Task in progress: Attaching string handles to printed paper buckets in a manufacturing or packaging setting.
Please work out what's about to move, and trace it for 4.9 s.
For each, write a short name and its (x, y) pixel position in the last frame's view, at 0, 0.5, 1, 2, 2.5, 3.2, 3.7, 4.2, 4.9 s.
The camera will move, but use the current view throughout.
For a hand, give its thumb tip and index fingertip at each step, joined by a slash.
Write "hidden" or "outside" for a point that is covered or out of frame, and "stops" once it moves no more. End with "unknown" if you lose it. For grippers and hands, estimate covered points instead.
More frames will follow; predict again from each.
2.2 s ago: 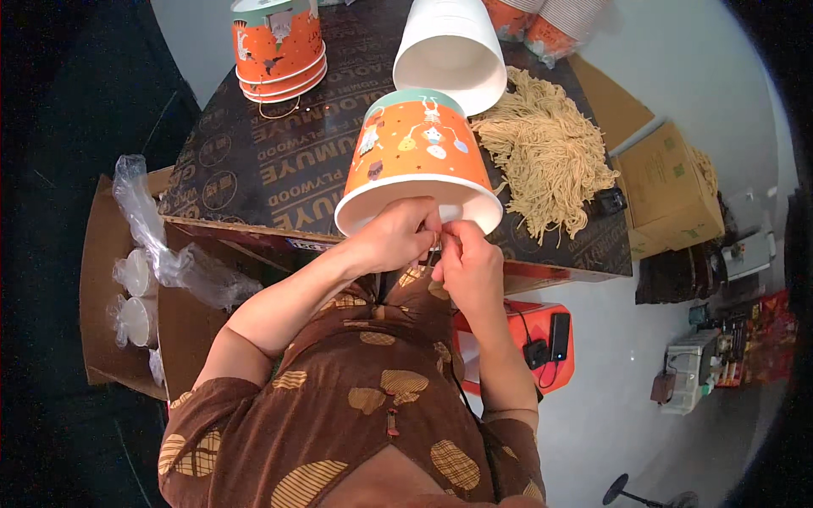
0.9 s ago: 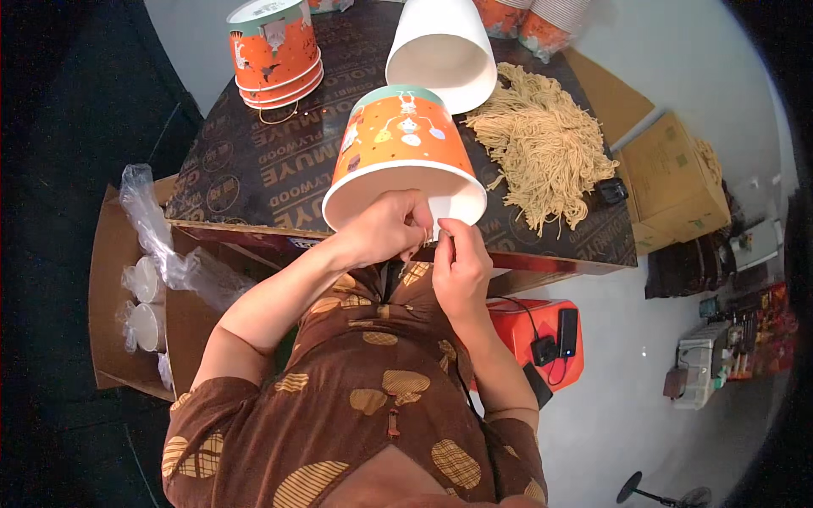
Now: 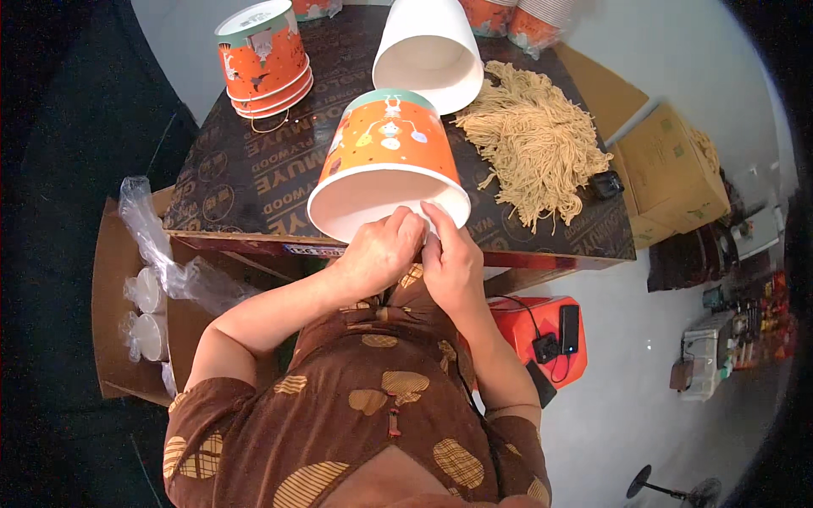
beige string: (425, 236) (419, 241) (416, 245) (409, 256) (407, 251) (420, 246) (430, 242) (434, 245) (440, 249)
left hand: (412, 242)/(413, 227) (412, 233)/(419, 224) (409, 230)/(407, 231) (417, 231)/(405, 236) (424, 220)/(417, 231) (434, 220)/(431, 233) (435, 221)/(430, 234) (436, 219)/(428, 232) (436, 226)/(429, 241)
right hand: (431, 234)/(428, 212) (433, 235)/(433, 228) (433, 244)/(437, 238) (436, 251)/(436, 238) (439, 251)/(440, 239) (426, 243)/(436, 241) (446, 245)/(455, 242) (431, 243)/(441, 244) (461, 251)/(460, 244)

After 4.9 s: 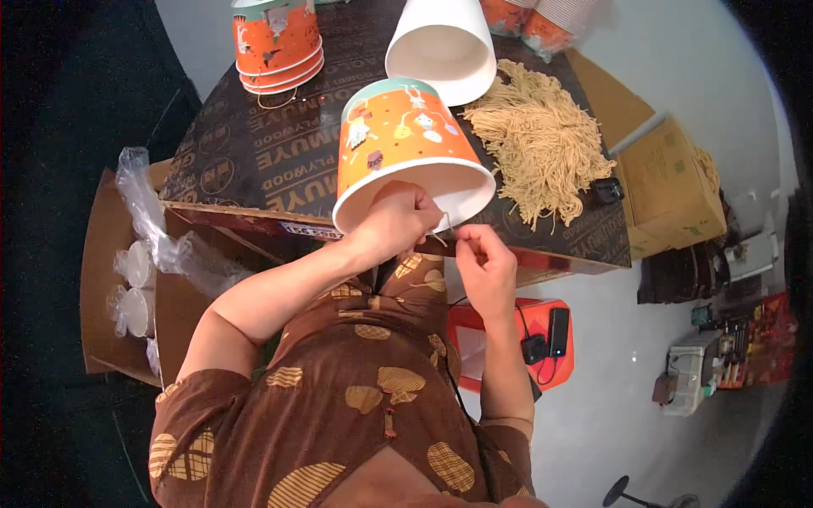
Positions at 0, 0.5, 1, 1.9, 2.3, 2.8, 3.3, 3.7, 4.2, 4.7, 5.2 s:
left hand: (438, 215)/(429, 230) (438, 215)/(431, 229) (437, 221)/(433, 225) (422, 224)/(422, 220) (421, 228)/(421, 226) (423, 225)/(423, 224) (422, 220)/(421, 218) (423, 220)/(422, 220) (427, 219)/(424, 220) (424, 217)/(421, 218) (419, 224)/(421, 219)
right hand: (460, 243)/(460, 236) (440, 246)/(446, 243) (438, 241)/(447, 237) (435, 232)/(443, 230) (435, 229)/(444, 227) (428, 235)/(438, 228) (430, 232)/(440, 226) (428, 233)/(439, 225) (430, 231)/(435, 225) stops

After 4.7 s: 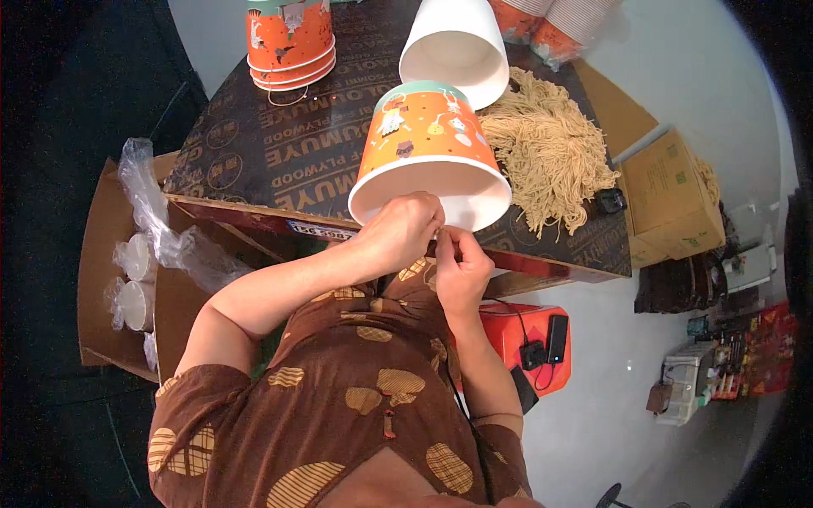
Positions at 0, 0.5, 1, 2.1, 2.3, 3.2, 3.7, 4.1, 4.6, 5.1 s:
orange printed paper bucket: (428, 156) (429, 156) (427, 155) (419, 157) (416, 158) (381, 152) (395, 152) (415, 152) (466, 186) (495, 200)
beige string: hidden (437, 233) (434, 234) (432, 250) (428, 249) (447, 228) (427, 204) (417, 207) hidden hidden
left hand: (432, 221)/(429, 222) (426, 227)/(428, 223) (426, 233)/(426, 229) (425, 203)/(423, 202) (418, 202)/(416, 196) (313, 158)/(306, 154) (344, 191)/(356, 215) (364, 198)/(386, 225) (397, 196)/(376, 215) (437, 236)/(441, 230)
right hand: (441, 234)/(440, 230) (442, 236)/(442, 234) (441, 235)/(440, 236) (430, 276)/(430, 268) (430, 276)/(434, 268) (427, 277)/(417, 268) (424, 283)/(422, 273) (423, 281)/(425, 273) (407, 269)/(420, 240) (442, 259)/(450, 225)

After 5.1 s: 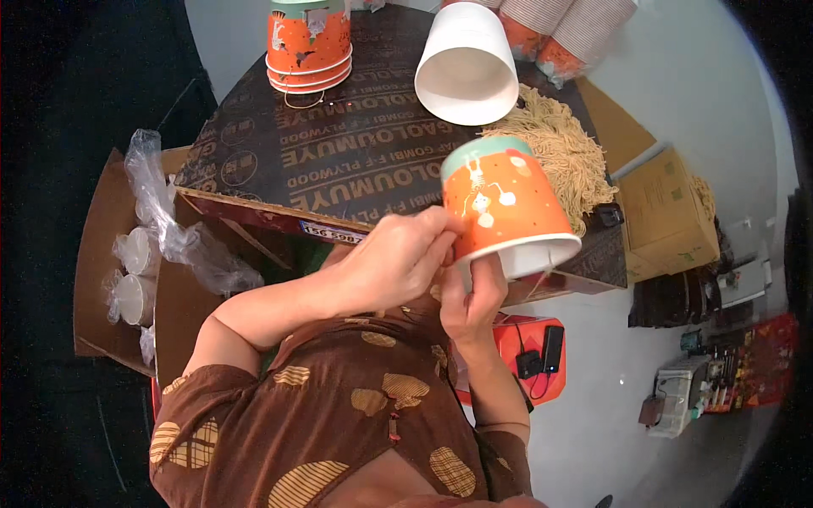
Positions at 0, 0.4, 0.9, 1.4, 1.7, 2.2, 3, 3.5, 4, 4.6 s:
orange printed paper bucket: (506, 210) (460, 193) (469, 197) (456, 183) (466, 181) (479, 185) (489, 185) (488, 186) (450, 185) (425, 183)
beige string: hidden hidden hidden hidden (508, 235) (512, 250) (517, 253) (516, 253) (483, 253) (440, 244)
left hand: (452, 241)/(455, 236) (438, 239)/(455, 222) (443, 245)/(458, 179) (454, 250)/(463, 235) (450, 249)/(456, 234) (437, 247)/(441, 232) (377, 134)/(370, 131) (351, 88)/(343, 85) (472, 219)/(509, 135) (398, 212)/(426, 142)
right hand: (453, 264)/(461, 232) (471, 263)/(467, 231) (492, 261)/(474, 229) (472, 256)/(469, 238) (461, 254)/(461, 242) (442, 253)/(452, 246) (434, 254)/(446, 242) (430, 261)/(444, 245) (422, 260)/(423, 241) (448, 244)/(469, 225)

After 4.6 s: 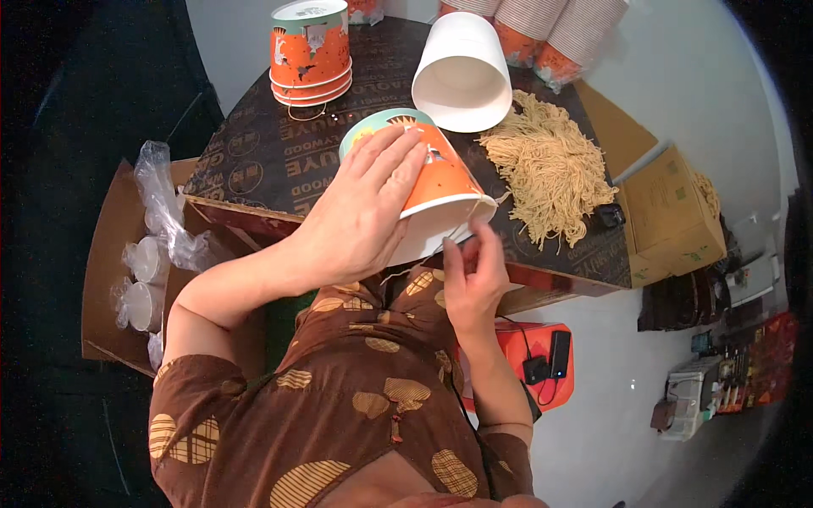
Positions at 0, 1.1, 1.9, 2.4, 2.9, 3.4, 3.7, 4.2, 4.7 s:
orange printed paper bucket: (418, 187) (379, 193) (387, 197) (386, 200) (386, 201) (387, 203) (387, 204) (386, 205) (382, 184)
beige string: (438, 248) (388, 276) (371, 284) (369, 287) (369, 287) (368, 287) (367, 286) (365, 283) (363, 275)
left hand: (394, 216)/(417, 147) (342, 227)/(359, 220) (349, 231)/(367, 225) (350, 233)/(367, 227) (351, 233)/(368, 226) (351, 235)/(370, 228) (351, 236)/(369, 229) (350, 237)/(368, 229) (340, 230)/(359, 237)
right hand: (446, 247)/(466, 228) (522, 282)/(514, 261) (457, 280)/(453, 274) (451, 274)/(454, 275) (445, 275)/(449, 278) (439, 273)/(442, 273) (437, 273)/(439, 271) (434, 276)/(439, 274) (444, 250)/(447, 255)

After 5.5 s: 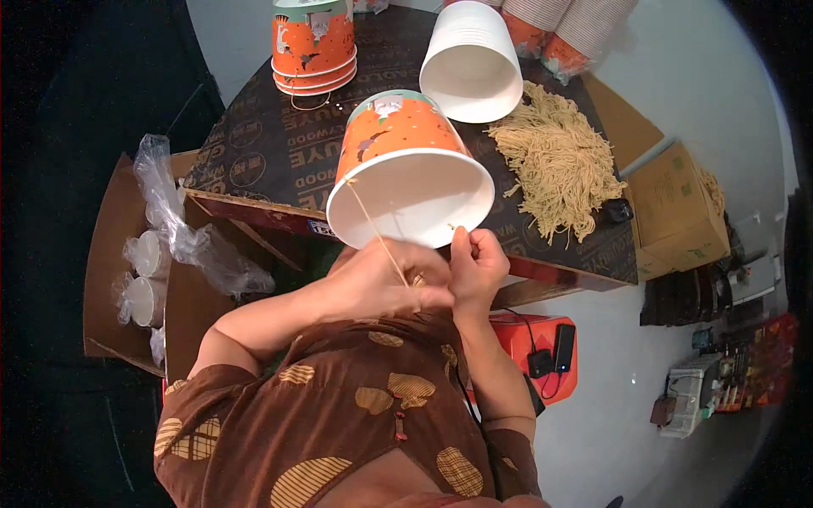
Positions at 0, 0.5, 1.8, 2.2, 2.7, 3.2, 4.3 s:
orange printed paper bucket: (409, 171) (417, 165) (437, 167) (438, 160) (431, 152) (430, 150) (439, 153)
beige string: (394, 262) (420, 228) (437, 226) (445, 211) (443, 204) (434, 208) (418, 209)
left hand: (440, 286)/(439, 278) (433, 231)/(434, 224) (452, 226)/(449, 224) (448, 219)/(445, 218) (453, 203)/(448, 208) (447, 202)/(446, 201) (455, 220)/(451, 221)
right hand: (459, 230)/(458, 244) (447, 233)/(446, 251) (463, 222)/(460, 224) (463, 214)/(460, 217) (471, 207)/(467, 203) (468, 233)/(476, 235) (396, 313)/(393, 302)

